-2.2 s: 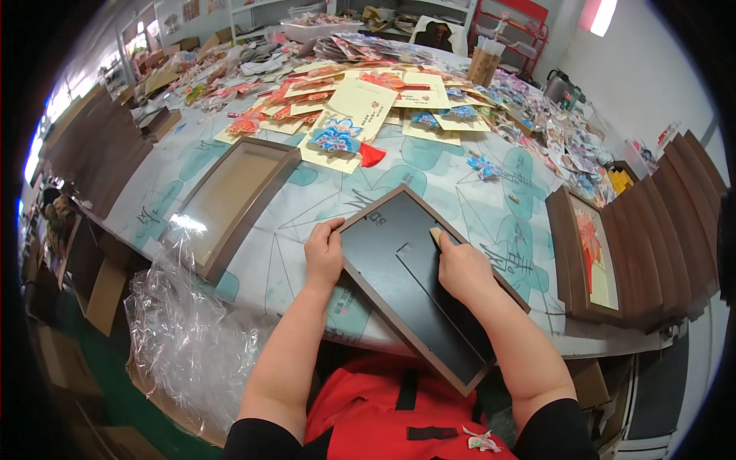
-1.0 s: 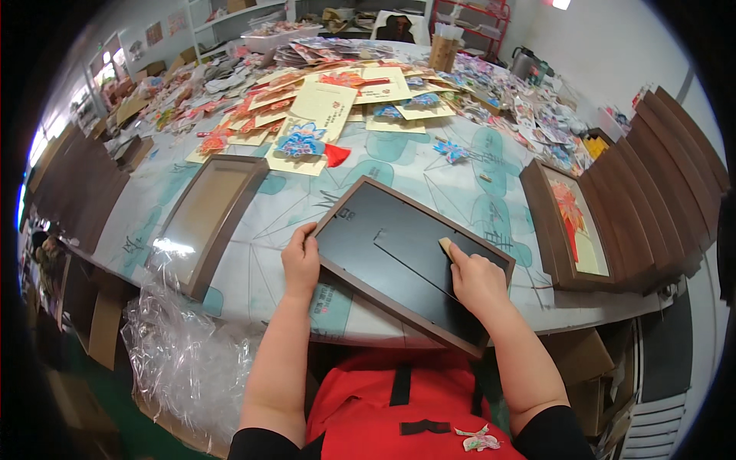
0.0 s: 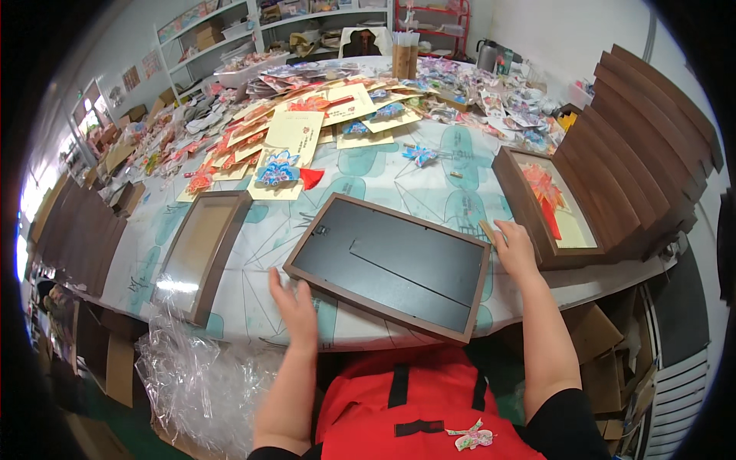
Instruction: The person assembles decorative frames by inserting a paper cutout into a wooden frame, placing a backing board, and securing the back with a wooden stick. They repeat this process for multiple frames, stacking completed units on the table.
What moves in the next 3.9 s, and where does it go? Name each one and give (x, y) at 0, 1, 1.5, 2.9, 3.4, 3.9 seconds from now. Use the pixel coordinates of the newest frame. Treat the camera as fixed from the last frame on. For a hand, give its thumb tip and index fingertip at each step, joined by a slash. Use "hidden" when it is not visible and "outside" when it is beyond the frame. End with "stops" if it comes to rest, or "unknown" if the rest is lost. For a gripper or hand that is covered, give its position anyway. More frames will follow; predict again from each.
brown wooden frame: (391, 264) (380, 280) (378, 283) (374, 283) (378, 276) (374, 266)
black backing board: (391, 263) (380, 281) (379, 281) (373, 283) (377, 277) (380, 264)
left hand: (303, 284)/(277, 268) (339, 322)/(330, 297) (324, 255)/(307, 236) (319, 238)/(304, 221) (330, 314)/(323, 293) (369, 277)/(343, 257)
right hand: (495, 232)/(499, 218) (427, 269)/(438, 276) (406, 238)/(419, 240) (412, 220)/(416, 229) (417, 217)/(419, 225) (419, 216)/(420, 221)

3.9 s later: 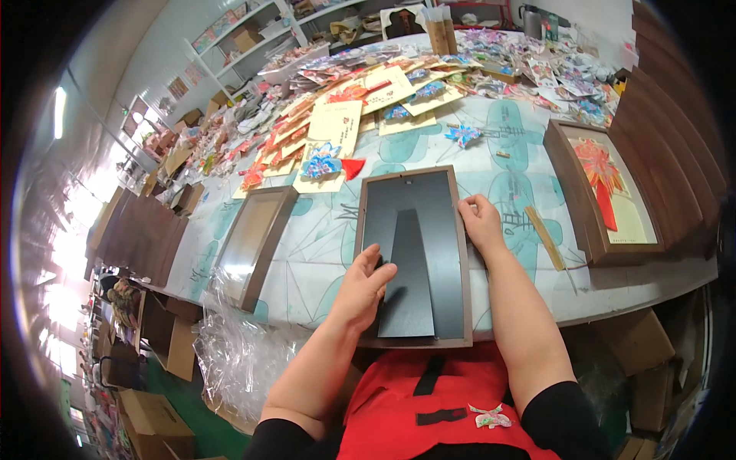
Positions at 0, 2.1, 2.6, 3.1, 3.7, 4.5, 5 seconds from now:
brown wooden frame: (414, 255) (435, 227) (433, 235) (442, 228) (428, 239) stops
black backing board: (414, 255) (300, 263) stops
cream card with red goldfish cutout: (370, 91) (368, 91) (399, 59) (335, 202) (372, 276) (384, 270) (385, 275)
left hand: (396, 270)/(377, 248) (377, 109)/(369, 108) (346, 88)/(351, 81) (294, 235)/(293, 223) (340, 315)/(326, 296) (371, 353)/(366, 347) (378, 343)/(383, 343)
right hand: (460, 202)/(463, 207) (479, 207)/(488, 194) (477, 203)/(486, 191) (485, 191)/(493, 177) (419, 299)/(413, 279) (425, 302)/(423, 285) (426, 303)/(425, 285)

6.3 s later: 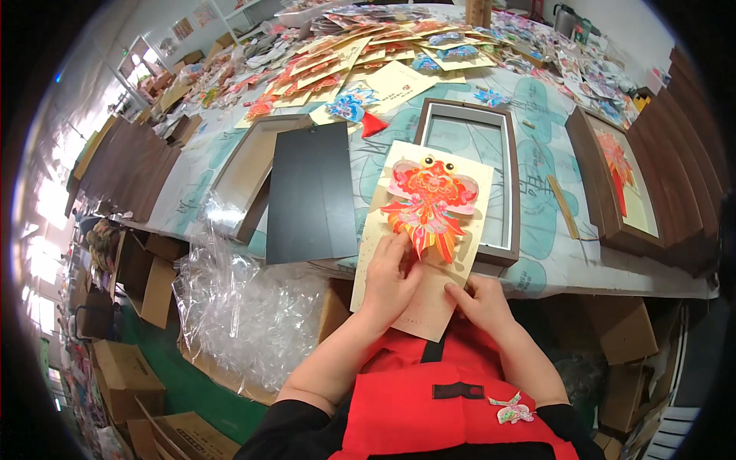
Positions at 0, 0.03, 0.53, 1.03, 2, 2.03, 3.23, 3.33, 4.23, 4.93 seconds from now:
cream card with red goldfish cutout: (423, 236) (424, 237) (424, 229) (426, 225) (423, 220) (423, 220) (423, 229) (423, 229) (426, 231) (435, 230)
left hand: (418, 261)/(415, 235) (418, 259)/(416, 235) (417, 254)/(414, 239) (416, 257)/(418, 242) (419, 255)/(422, 256) (419, 255)/(422, 257) (419, 263)/(424, 266) (418, 262)/(421, 261) (424, 274)/(421, 264) (286, 280)/(277, 257)
right hand: (450, 288)/(457, 286) (452, 292)/(460, 292) (432, 272)/(426, 264) (428, 248)/(427, 250) (427, 251)/(427, 253) (428, 251)/(427, 254) (427, 259)/(423, 267) (429, 252)/(423, 260) (427, 250)/(418, 248) (440, 246)/(434, 245)

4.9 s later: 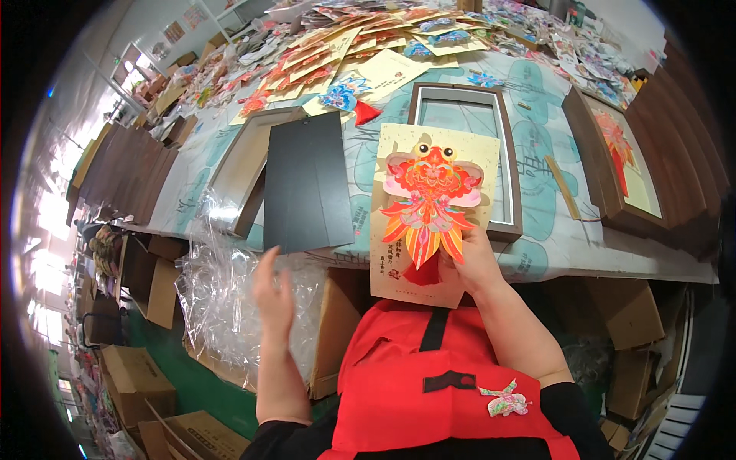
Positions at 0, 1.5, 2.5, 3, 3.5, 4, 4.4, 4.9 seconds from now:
cream card with red goldfish cutout: (431, 214) (311, 129) (304, 219) (352, 189) (482, 155) (469, 152) (448, 131) (451, 147)
left hand: (284, 272)/(274, 249) (230, 162)/(234, 150) (217, 238)/(243, 200) (249, 231)/(259, 200) (274, 243)/(265, 228) (277, 242)/(269, 227) stops
right hand: (437, 229)/(431, 229) (406, 318)/(423, 313) (388, 221)/(385, 213) (444, 214)/(431, 191) (528, 152)/(521, 137) (513, 137)/(506, 130) (505, 113)/(497, 111) (501, 137)/(491, 133)

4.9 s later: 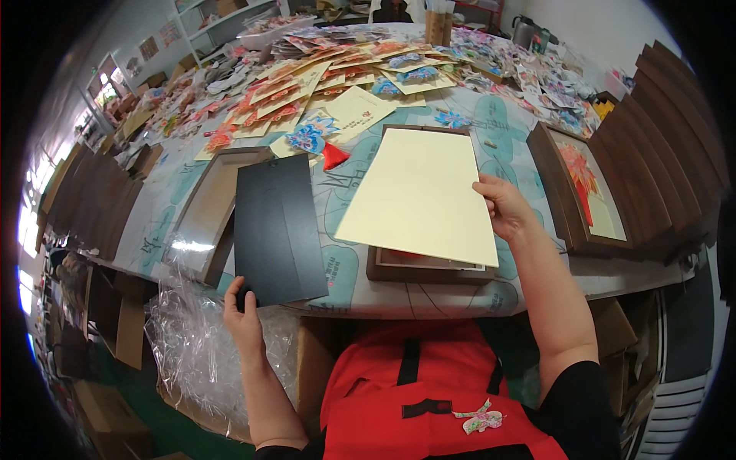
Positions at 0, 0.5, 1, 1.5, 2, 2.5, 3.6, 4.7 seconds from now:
brown wooden frame: (430, 202) (430, 202) (430, 202) (430, 202) (430, 202) (430, 202) (432, 207) (425, 223)
black backing board: (278, 230) (279, 231) (279, 231) (279, 230) (279, 230) (279, 229) (514, 196) (502, 215)
cream card with red goldfish cutout: (422, 195) (431, 202) (433, 198) (430, 198) (430, 198) (426, 198) (426, 205) (416, 226)
right hand: (472, 185)/(461, 179) (473, 190)/(466, 178) (472, 186)/(466, 174) (469, 188)/(470, 174) (470, 188)/(472, 177) (454, 253)/(453, 227) (553, 252)/(548, 236) (554, 276)/(547, 250)

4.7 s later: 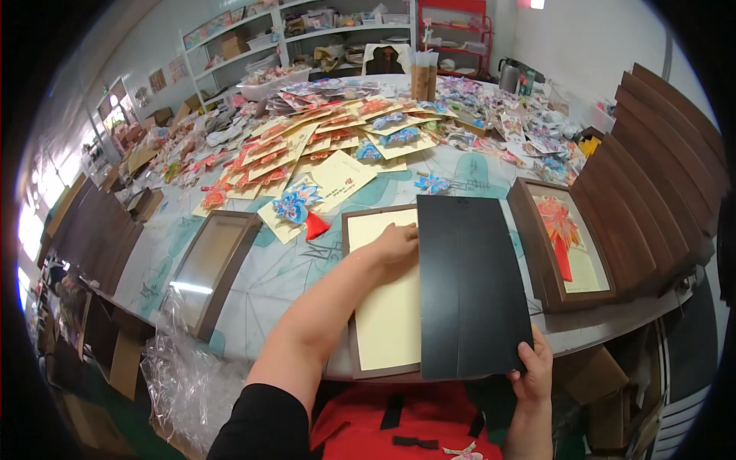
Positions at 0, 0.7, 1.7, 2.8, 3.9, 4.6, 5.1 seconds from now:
black backing board: (471, 285) (406, 282) stops
flat wooden stick: (502, 292) (502, 292) (503, 288) (417, 225) (376, 223) (360, 245) (356, 244)
left hand: (423, 240)/(426, 230) (346, 328)/(344, 307) (372, 345)/(372, 314) (422, 339)/(419, 304) (426, 342)/(423, 307) stops
right hand: (522, 344)/(516, 317) (454, 324)/(459, 294) (497, 309)/(504, 295) (429, 234)/(422, 220) (394, 238)/(381, 222) (379, 254)/(369, 245) (376, 254)/(363, 244)

